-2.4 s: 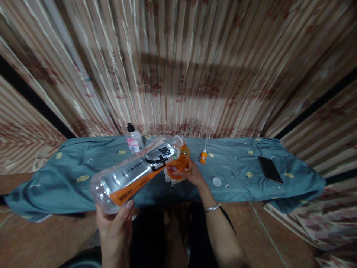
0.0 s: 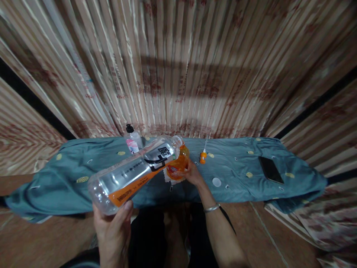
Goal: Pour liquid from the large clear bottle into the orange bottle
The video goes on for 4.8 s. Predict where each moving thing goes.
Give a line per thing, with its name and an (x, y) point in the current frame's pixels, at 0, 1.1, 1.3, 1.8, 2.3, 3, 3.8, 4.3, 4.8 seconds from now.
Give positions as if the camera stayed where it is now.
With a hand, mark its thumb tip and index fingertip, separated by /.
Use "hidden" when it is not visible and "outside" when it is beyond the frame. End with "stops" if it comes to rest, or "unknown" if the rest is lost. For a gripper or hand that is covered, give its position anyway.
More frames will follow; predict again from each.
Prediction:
left hand: (134, 197)/(111, 191) (136, 199)/(109, 188) (135, 196)/(110, 187) (133, 196)/(112, 186) (129, 195)/(107, 189) (130, 198)/(104, 190) (130, 196)/(107, 191) stops

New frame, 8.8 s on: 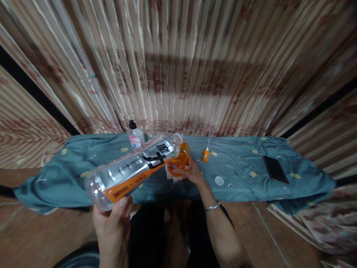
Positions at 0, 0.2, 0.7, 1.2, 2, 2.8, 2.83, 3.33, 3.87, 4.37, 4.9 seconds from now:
large clear plastic bottle with orange and silver label: (132, 170) (131, 171) (131, 171) (131, 170) (131, 169) (131, 169) (131, 169) (132, 168) (134, 168) (136, 168) (139, 167)
left hand: (129, 193)/(113, 190) (129, 194)/(112, 191) (129, 193)/(113, 190) (130, 193)/(113, 191) (131, 192)/(114, 189) (132, 192)/(115, 187) (132, 192)/(115, 186) (131, 191)/(117, 188) (133, 191)/(118, 189) (128, 190)/(117, 186) (127, 189)/(116, 182)

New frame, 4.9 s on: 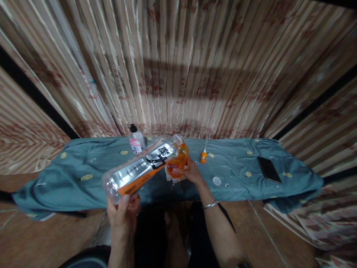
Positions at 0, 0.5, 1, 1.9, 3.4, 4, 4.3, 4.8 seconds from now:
left hand: (130, 189)/(119, 184) (130, 190)/(120, 181) (126, 190)/(123, 176) (121, 189)/(116, 178) (133, 192)/(106, 177) (137, 188)/(109, 173) (135, 186)/(118, 177) (134, 186)/(115, 174)

